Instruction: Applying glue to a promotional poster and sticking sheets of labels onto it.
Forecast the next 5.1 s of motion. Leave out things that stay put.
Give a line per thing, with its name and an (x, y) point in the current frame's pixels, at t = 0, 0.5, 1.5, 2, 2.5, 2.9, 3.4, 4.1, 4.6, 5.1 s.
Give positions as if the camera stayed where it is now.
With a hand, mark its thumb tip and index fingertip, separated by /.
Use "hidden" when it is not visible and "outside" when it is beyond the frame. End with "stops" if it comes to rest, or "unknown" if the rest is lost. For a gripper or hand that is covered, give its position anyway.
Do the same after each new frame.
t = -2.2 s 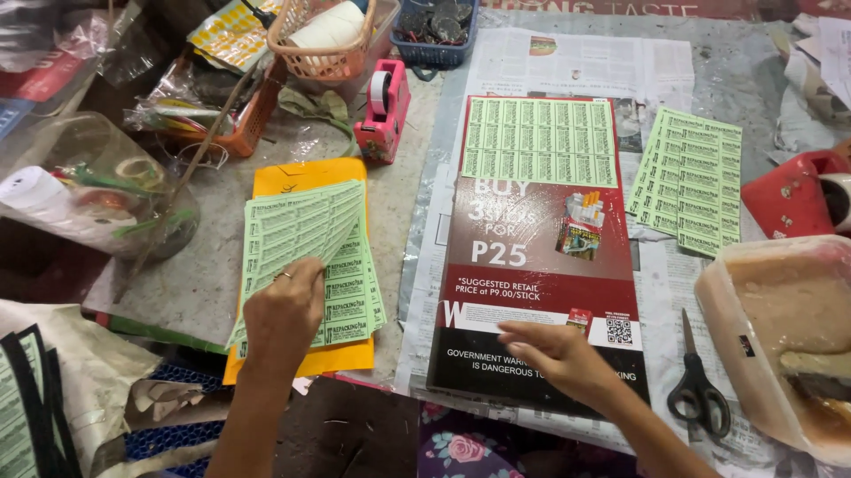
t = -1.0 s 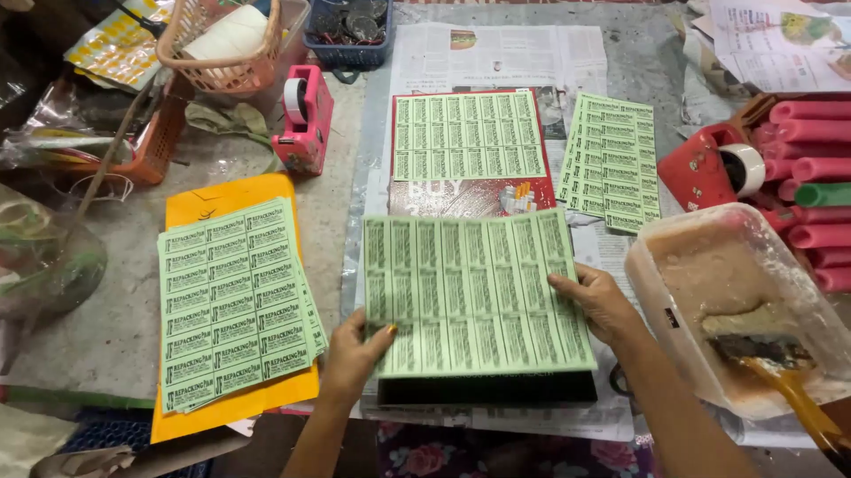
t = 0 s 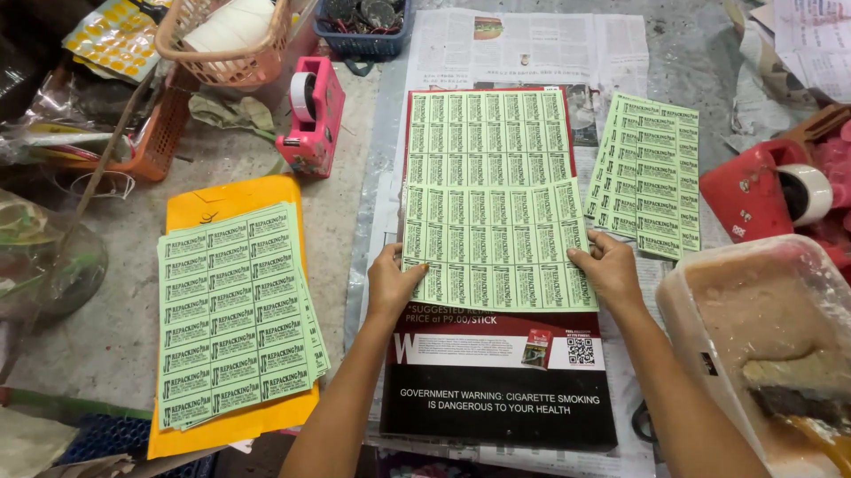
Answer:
left hand: (430, 268)/(408, 249) (426, 235)/(406, 215) (470, 246)/(444, 211) (471, 247)/(443, 211) (470, 248)/(442, 210) (473, 249)/(443, 212) (473, 248)/(444, 211) (455, 308)/(442, 252) (439, 308)/(431, 262) (346, 421)/(333, 380)
right hand: (576, 253)/(589, 232) (564, 241)/(573, 218) (501, 257)/(516, 225) (500, 259)/(514, 224) (528, 227)/(546, 205) (522, 229)/(537, 206) (524, 229)/(537, 206) (460, 301)/(465, 256) (649, 228)/(645, 231) (675, 238)/(669, 241)

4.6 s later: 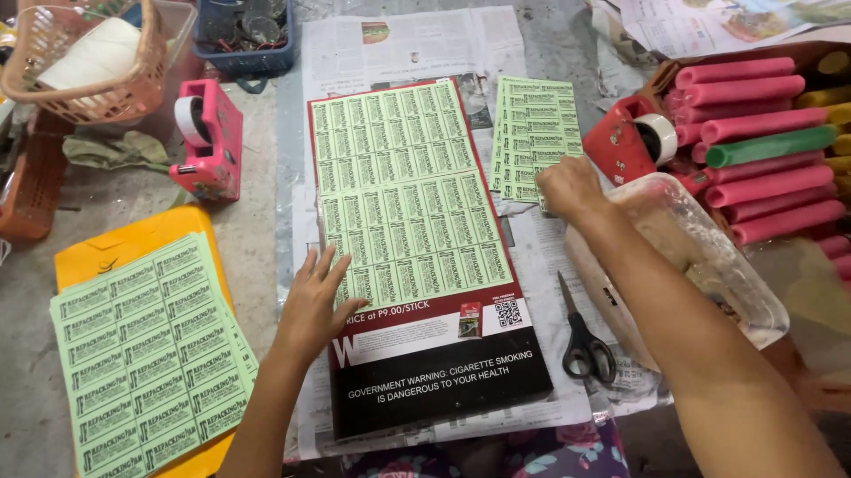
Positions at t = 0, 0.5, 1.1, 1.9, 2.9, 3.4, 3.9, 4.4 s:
green label strip: (548, 150) (548, 150) (548, 150) (562, 130) (563, 139) (590, 133) (548, 121) (352, 203)
left hand: (367, 300)/(351, 258) (301, 437)/(279, 400) (456, 324)/(449, 290) (549, 206)/(542, 185) (550, 146)/(547, 169) (535, 177)/(533, 180) (561, 135)/(531, 82) (313, 224)/(297, 206)
right hand: (546, 190)/(544, 192) (566, 193)/(562, 197) (550, 210)/(553, 180) (584, 150)/(579, 144) (582, 171)/(582, 170) (620, 121)/(619, 131) (557, 110)/(551, 115) (472, 191)/(466, 200)

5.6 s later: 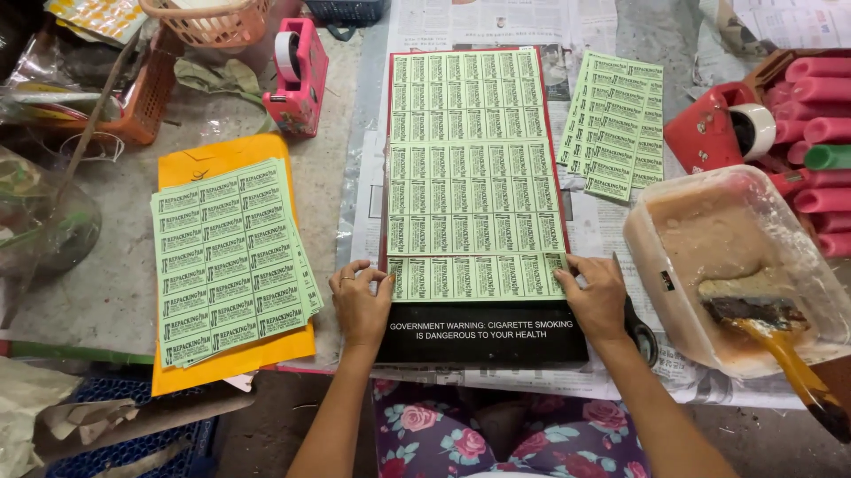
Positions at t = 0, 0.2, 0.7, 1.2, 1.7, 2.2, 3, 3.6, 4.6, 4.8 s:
green label strip: (614, 142) (614, 142) (614, 142) (614, 142) (614, 142) (614, 142) (614, 142) (621, 143) (509, 227) (500, 232)
left hand: (391, 281)/(384, 283) (391, 281)/(382, 282) (424, 294)/(423, 283) (425, 297)/(418, 282) (422, 292)/(411, 264) (424, 297)/(414, 270) (424, 297)/(412, 283) (411, 320)/(403, 296) (477, 200)/(469, 176) (468, 205)/(468, 186)
right hand: (554, 273)/(564, 257) (553, 274)/(564, 253) (537, 290)/(533, 273) (535, 291)/(533, 272) (536, 292)/(533, 272) (535, 293)/(532, 274) (471, 289)/(473, 290) (610, 197)/(612, 182) (543, 193)/(551, 172) (520, 229)/(554, 180)

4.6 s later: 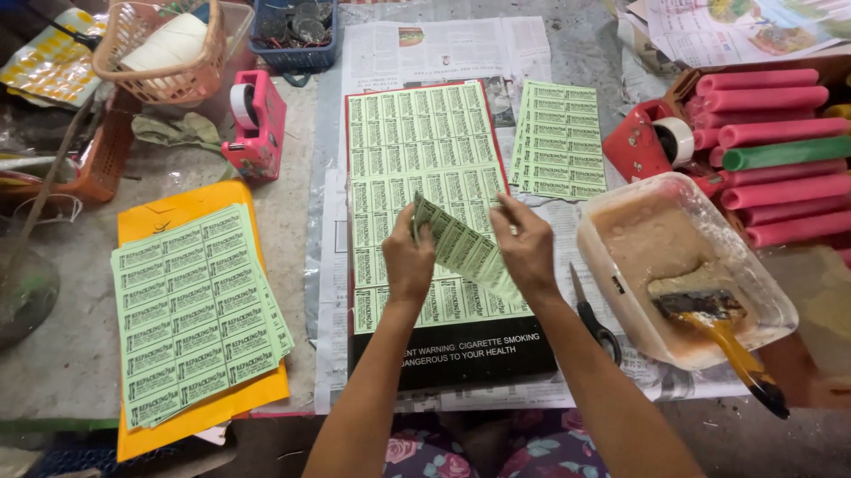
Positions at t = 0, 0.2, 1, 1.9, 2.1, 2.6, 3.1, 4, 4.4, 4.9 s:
green label strip: (465, 248) (455, 255) (450, 349) stops
left hand: (432, 226)/(422, 205) (419, 232)/(417, 215) (358, 359)/(352, 357) (363, 367)/(356, 367) (365, 365)/(344, 343) (407, 378)/(396, 355) (404, 380)/(395, 357) (367, 383)/(364, 368) (348, 412)/(345, 393) (358, 405)/(354, 384)
right hand: (490, 215)/(496, 194) (473, 250)/(500, 202) (534, 342)/(534, 311) (533, 346)/(535, 308) (535, 343)/(542, 300) (480, 381)/(477, 352) (477, 383)/(475, 351) (463, 360)/(456, 353) (536, 353)/(534, 340) (385, 396)/(375, 379)

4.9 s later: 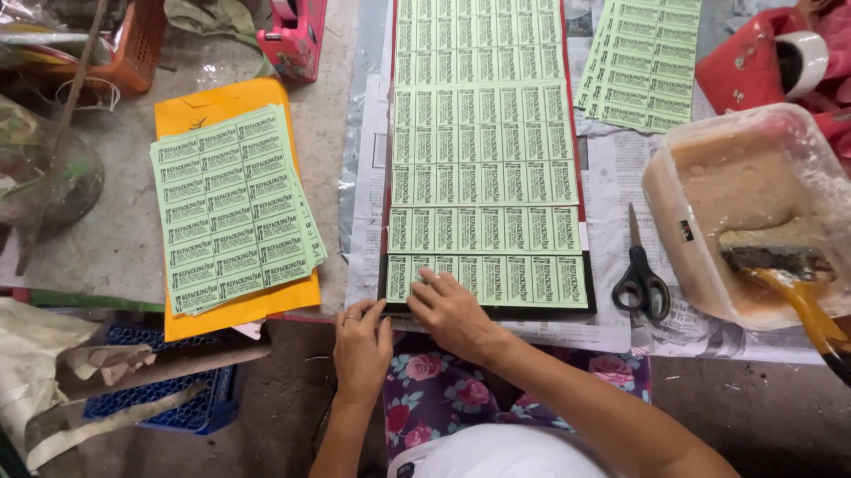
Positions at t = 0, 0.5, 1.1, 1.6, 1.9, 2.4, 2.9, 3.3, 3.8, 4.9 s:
full green label sheet: (484, 142) (484, 142) (484, 142) (484, 142) (484, 142) (486, 143) (486, 144) (485, 142) (488, 141) (73, 224)
green label strip: (485, 230) (485, 230) (485, 230) (489, 228) (488, 228) (494, 226) (495, 226) (504, 221) (494, 218) (219, 305)
green label strip: (487, 280) (487, 280) (492, 273) (493, 271) (494, 271) (504, 269) (512, 267) (530, 264) (500, 268) (303, 352)
red Winston promo poster: (485, 143) (485, 143) (486, 145) (486, 147) (485, 147) (487, 146) (487, 147) (488, 145) (490, 149) (107, 248)
left hand: (386, 319)/(383, 299) (385, 308)/(384, 302) (389, 279)/(386, 271) (394, 265)/(390, 254) (395, 267)/(391, 252) (401, 265)/(405, 248) (405, 265)/(408, 247) (386, 282)/(373, 263) (407, 134)/(421, 133) (118, 360)/(55, 349)
right hand: (413, 313)/(404, 296) (417, 306)/(410, 299) (427, 295)/(420, 271) (435, 278)/(428, 249) (432, 283)/(424, 253) (436, 274)/(429, 242) (440, 254)/(430, 239) (453, 232)/(442, 221) (503, 347)/(489, 334) (402, 325)/(384, 295)

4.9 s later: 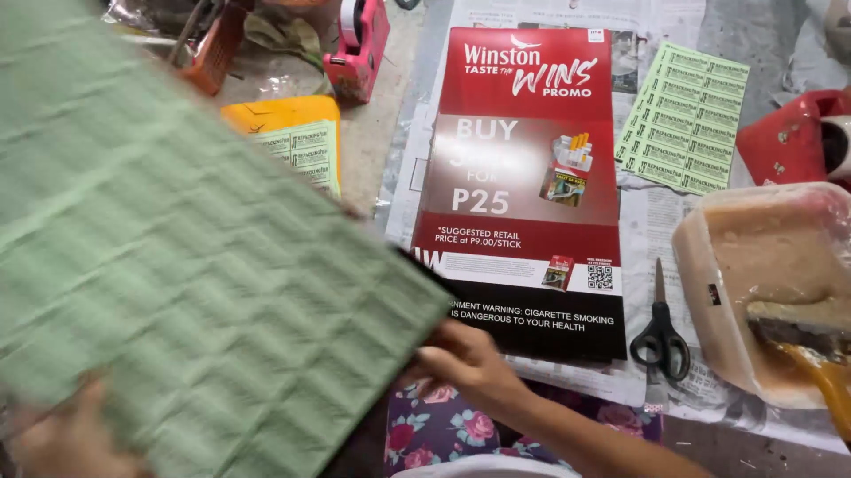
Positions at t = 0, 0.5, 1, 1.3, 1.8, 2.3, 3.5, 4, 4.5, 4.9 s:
yellow-handled glue brush: (808, 348) (808, 348) (808, 348) (833, 352) outside outside outside outside (545, 63) (510, 73)
right hand: (425, 354)/(409, 321) (451, 343)/(436, 311) (833, 434)/outside (823, 454)/outside outside outside outside outside (581, 97)/(578, 81) (567, 86)/(571, 96)

